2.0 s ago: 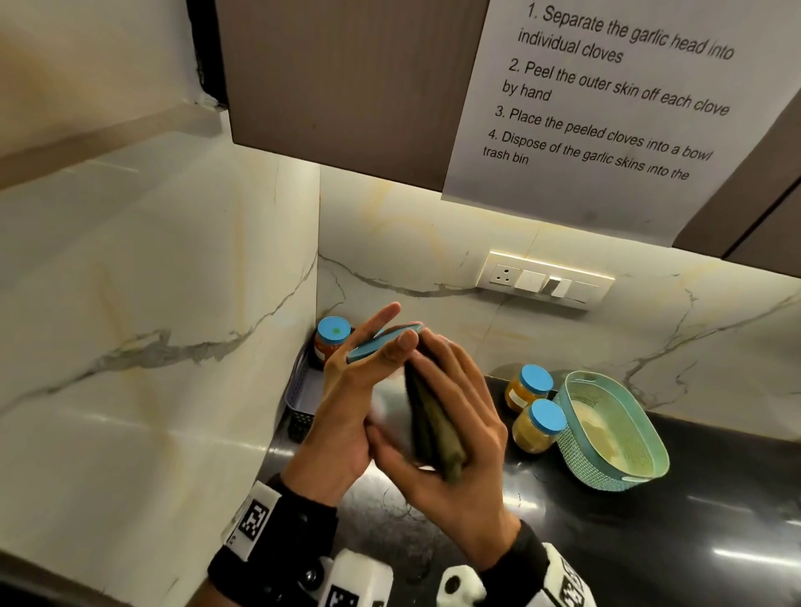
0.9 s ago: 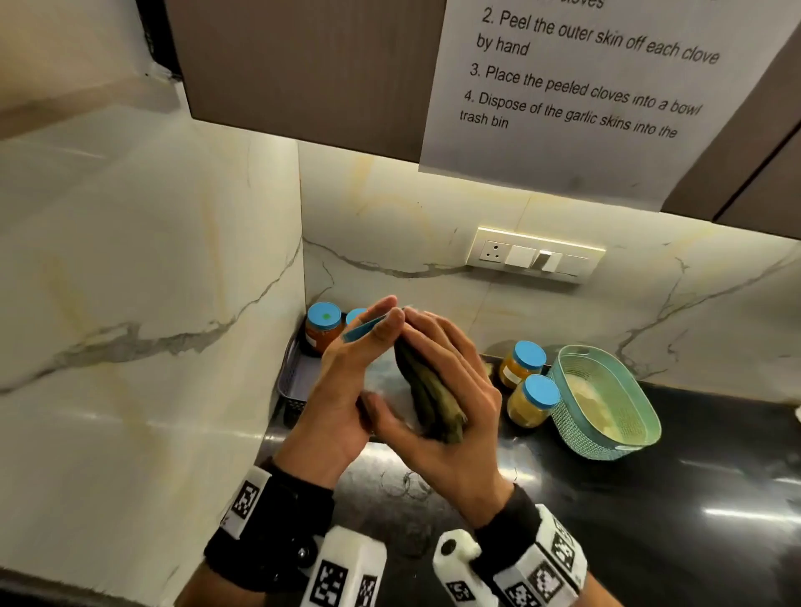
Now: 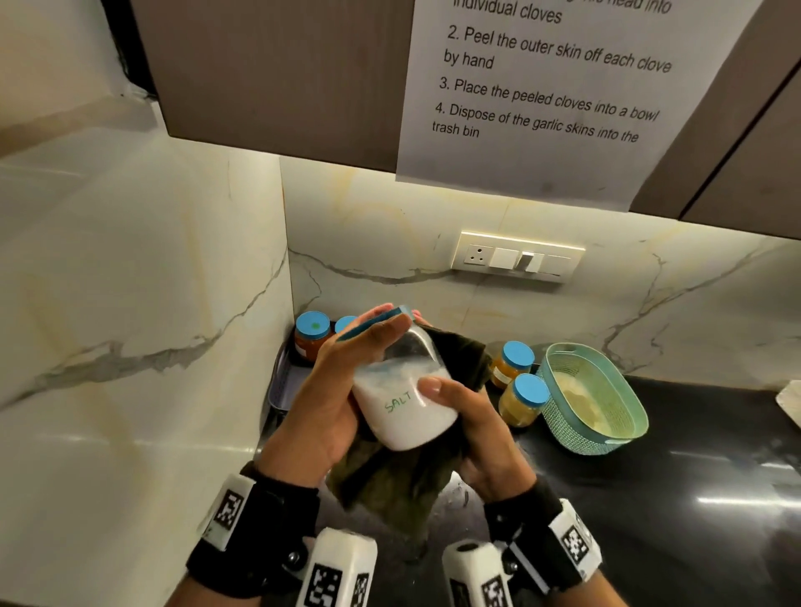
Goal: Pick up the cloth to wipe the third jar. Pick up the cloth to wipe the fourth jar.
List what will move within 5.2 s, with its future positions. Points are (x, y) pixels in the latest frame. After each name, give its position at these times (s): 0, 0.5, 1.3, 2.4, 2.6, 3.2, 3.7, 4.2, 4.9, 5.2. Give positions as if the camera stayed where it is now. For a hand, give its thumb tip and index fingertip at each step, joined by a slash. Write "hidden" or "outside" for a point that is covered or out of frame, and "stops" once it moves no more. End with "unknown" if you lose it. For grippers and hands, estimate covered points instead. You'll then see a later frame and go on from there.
blue-lidded salt jar: (398, 382) (391, 376) (414, 380) (396, 358) (399, 368) (392, 350) (407, 410) (503, 409) (543, 439) (534, 442)
dark green cloth: (407, 466) (446, 383) (437, 468) (463, 431) (467, 424) (398, 464) (419, 499) (498, 508) (614, 490) (609, 483)
left hand: (410, 332)/(406, 314) (405, 327)/(381, 302) (442, 344)/(423, 293) (425, 321)/(379, 290) (415, 329)/(377, 292) (445, 351)/(388, 292) (465, 420)/(410, 350) (564, 426)/(524, 351) (588, 449)/(565, 402) (576, 448)/(546, 408)
right hand: (417, 387)/(406, 332) (386, 386)/(420, 331) (441, 399)/(443, 318) (431, 417)/(433, 372) (452, 342)/(445, 315) (415, 367)/(374, 362) (458, 392)/(418, 382) (534, 442)/(502, 435) (630, 447)/(614, 443) (615, 441)/(603, 437)

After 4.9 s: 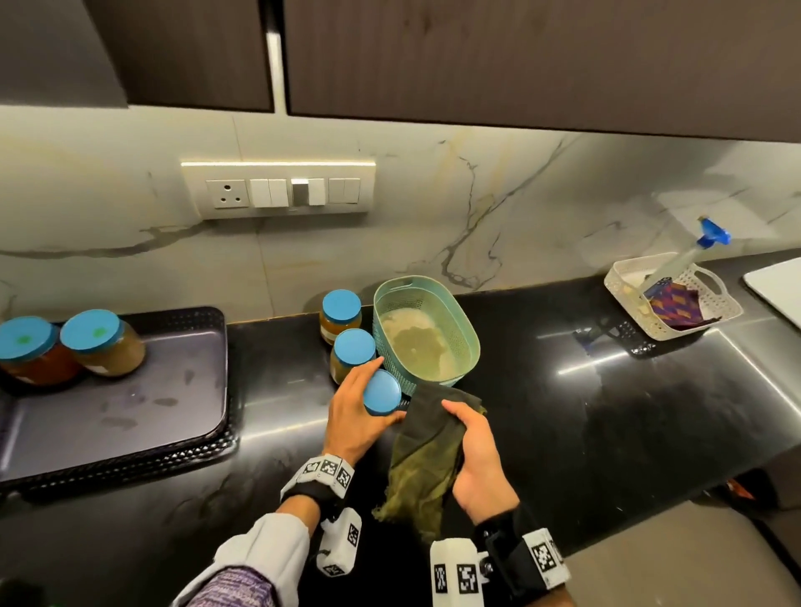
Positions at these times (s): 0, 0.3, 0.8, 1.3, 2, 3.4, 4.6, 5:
blue-lidded jar of brown powder: (104, 343) (104, 343) (104, 343) (113, 329) (145, 425) (183, 509) (199, 496) (142, 478)
dark green cloth: (425, 459) (424, 449) (319, 434) (188, 415) (205, 454) (185, 527) (160, 555) (185, 513)
left hand: (408, 411)/(383, 361) (399, 409)/(369, 369) (245, 395)/(229, 378) (134, 343)/(85, 308) (161, 442)/(111, 373) (204, 523)/(205, 476) (198, 509)/(198, 477) (133, 503)/(139, 430)
right hand: (440, 405)/(429, 401) (429, 399)/(419, 396) (319, 386)/(311, 384) (180, 367)/(175, 367) (210, 395)/(199, 390) (197, 566)/(180, 498) (171, 590)/(153, 524) (196, 483)/(161, 457)

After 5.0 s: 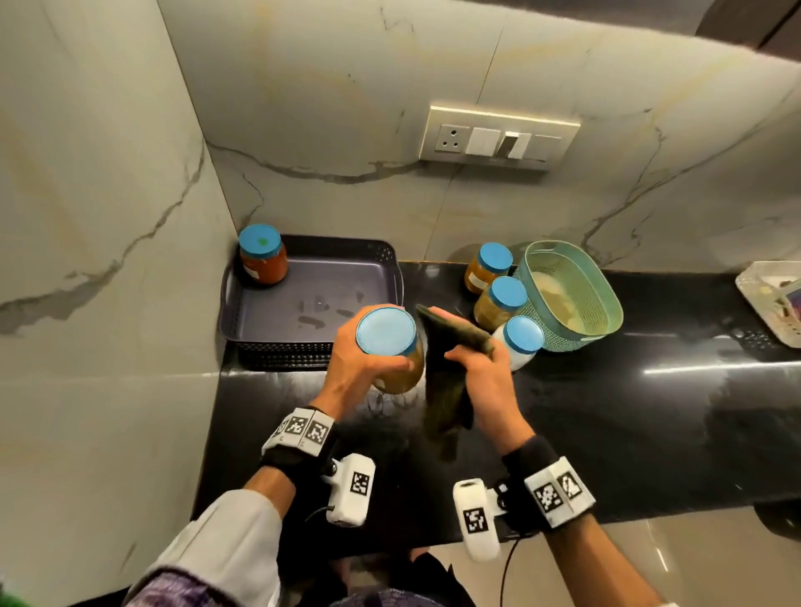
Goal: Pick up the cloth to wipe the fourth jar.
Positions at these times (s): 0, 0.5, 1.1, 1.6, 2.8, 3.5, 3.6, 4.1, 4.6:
blue-lidded jar of brown powder: (392, 349) (370, 312) (367, 286) (372, 272) (403, 275) (383, 284) (373, 287) (385, 286) (401, 287)
dark green cloth: (447, 373) (418, 317) (412, 304) (412, 296) (455, 292) (439, 291) (420, 299) (437, 292) (462, 296)
left hand: (408, 359)/(393, 314) (382, 312)/(373, 267) (382, 277)/(383, 243) (381, 235)/(372, 224) (405, 241)/(411, 225) (400, 247)/(402, 230) (393, 247)/(402, 230) (404, 226)/(402, 229) (406, 230)/(416, 233)
right hand: (448, 356)/(436, 328) (409, 328)/(399, 261) (403, 308)/(400, 227) (408, 327)/(412, 234) (390, 313)/(437, 223) (372, 302)/(420, 222) (374, 304)/(415, 230) (375, 306)/(423, 224) (387, 317)/(432, 225)

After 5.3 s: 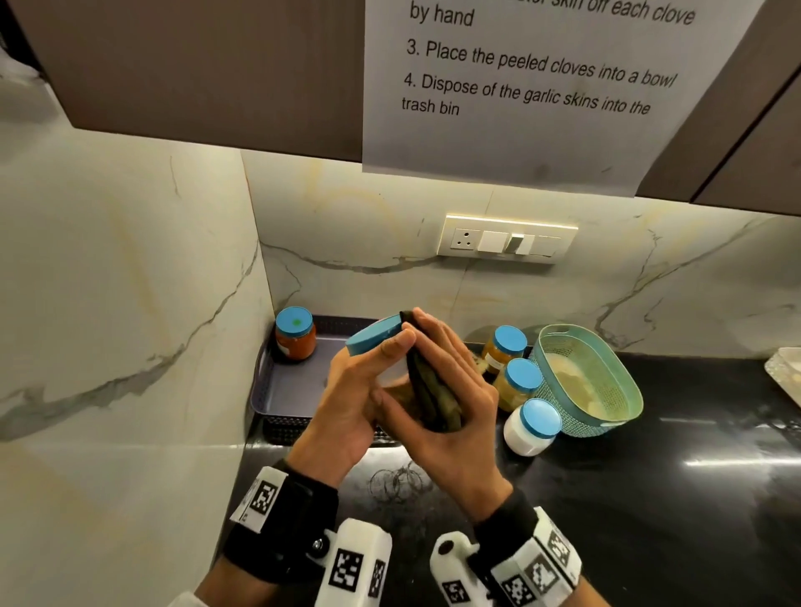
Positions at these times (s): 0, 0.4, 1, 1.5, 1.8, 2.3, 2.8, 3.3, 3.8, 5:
blue-lidded jar of brown powder: (389, 372) (393, 378) (411, 382) (393, 382) (389, 379) (414, 375) (392, 388) (398, 386) (416, 392) (398, 392)
dark green cloth: (432, 388) (437, 384) (459, 370) (436, 392) (429, 400) (459, 381) (433, 405) (444, 385) (471, 387) (438, 393)
left hand: (414, 354)/(421, 329) (419, 348)/(420, 331) (414, 345)/(424, 337) (413, 337)/(420, 332) (413, 331)/(417, 331) (414, 327)/(428, 332) (415, 347)/(430, 340) (420, 355)/(420, 333) (415, 344)/(431, 344) (413, 350)/(408, 337)
right hand: (390, 387)/(428, 324) (388, 401)/(425, 325) (406, 391)/(435, 319) (403, 387)/(424, 337) (387, 406)/(417, 348) (407, 389)/(445, 329) (396, 404)/(424, 353) (389, 400)/(430, 326) (408, 408)/(451, 329) (377, 423)/(426, 332)

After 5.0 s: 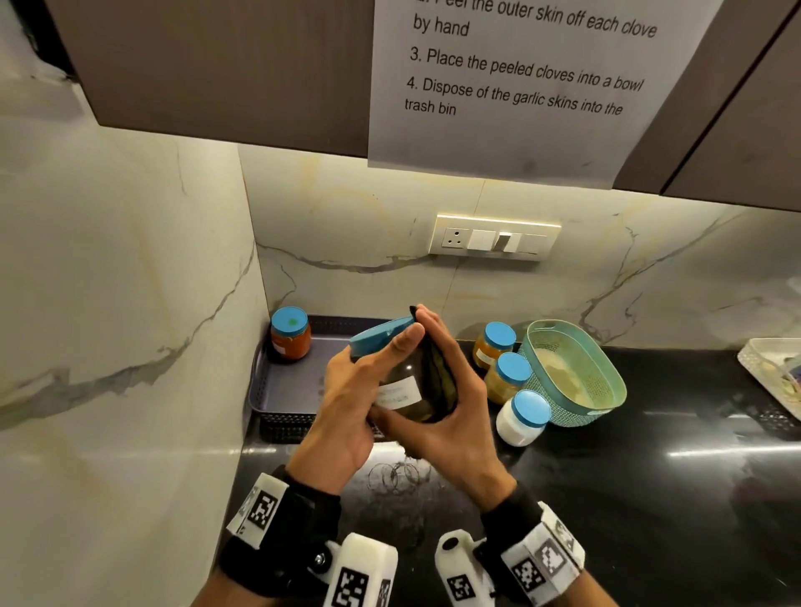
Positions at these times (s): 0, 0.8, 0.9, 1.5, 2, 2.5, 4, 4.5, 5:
blue-lidded jar of brown powder: (400, 375) (381, 360) (385, 363) (406, 338) (402, 348) (387, 330) (414, 346) (391, 337) (412, 345)
dark green cloth: (438, 375) (424, 373) (427, 377) (443, 371) (447, 366) (407, 404) (459, 362) (432, 351) (412, 424)
left hand: (415, 334)/(408, 326) (385, 331)/(409, 316) (383, 333)/(409, 318) (405, 313)/(419, 307) (399, 309)/(400, 300) (398, 297)/(379, 293) (434, 321)/(421, 299) (395, 298)/(394, 301) (404, 302)/(413, 283)
right hand: (381, 406)/(426, 319) (389, 375)/(404, 320) (394, 373)/(401, 330) (422, 404)/(419, 364) (438, 315)/(411, 294) (438, 330)/(420, 309) (395, 370)/(447, 304) (395, 359)/(434, 303) (432, 361)/(428, 305)

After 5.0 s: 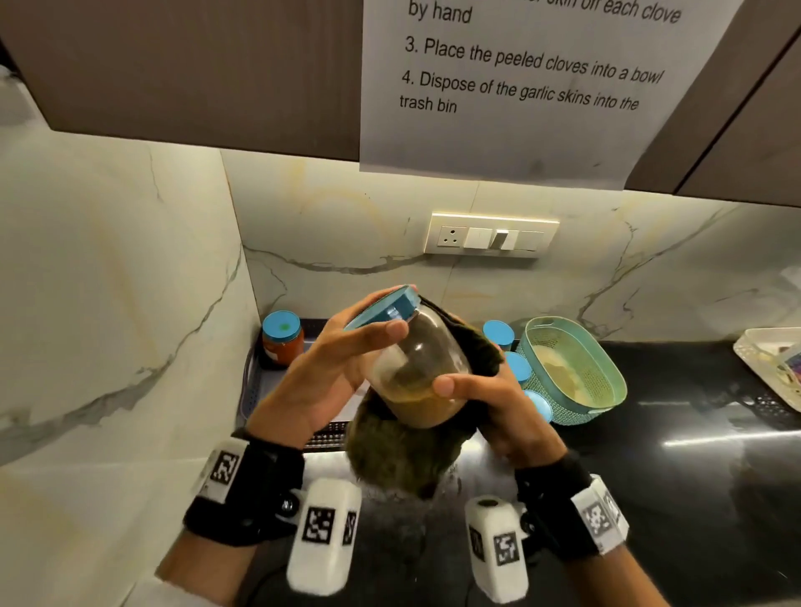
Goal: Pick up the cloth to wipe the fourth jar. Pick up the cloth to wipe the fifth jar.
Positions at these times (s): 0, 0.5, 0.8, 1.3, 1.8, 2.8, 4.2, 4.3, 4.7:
blue-lidded jar of brown powder: (411, 359) (380, 355) (373, 339) (395, 325) (449, 381) (542, 448) (554, 453) stops
dark green cloth: (413, 444) (423, 368) (415, 377) (393, 414) (445, 459) (607, 503) (410, 398) (399, 389) (398, 398)
left hand: (402, 317)/(409, 290) (392, 313)/(399, 310) (373, 305)/(374, 311) (419, 309)/(378, 278) (474, 374)/(440, 332) (575, 473)/(533, 432) (338, 378)/(311, 362) (321, 360)/(289, 345) (303, 336)/(278, 310)
right hand: (433, 377)/(426, 313) (390, 361)/(414, 312) (385, 392)/(386, 350) (449, 340)/(406, 337) (494, 369)/(460, 366) (627, 455)/(610, 455) (423, 375)/(416, 370) (407, 360)/(403, 358) (401, 359)/(403, 359)

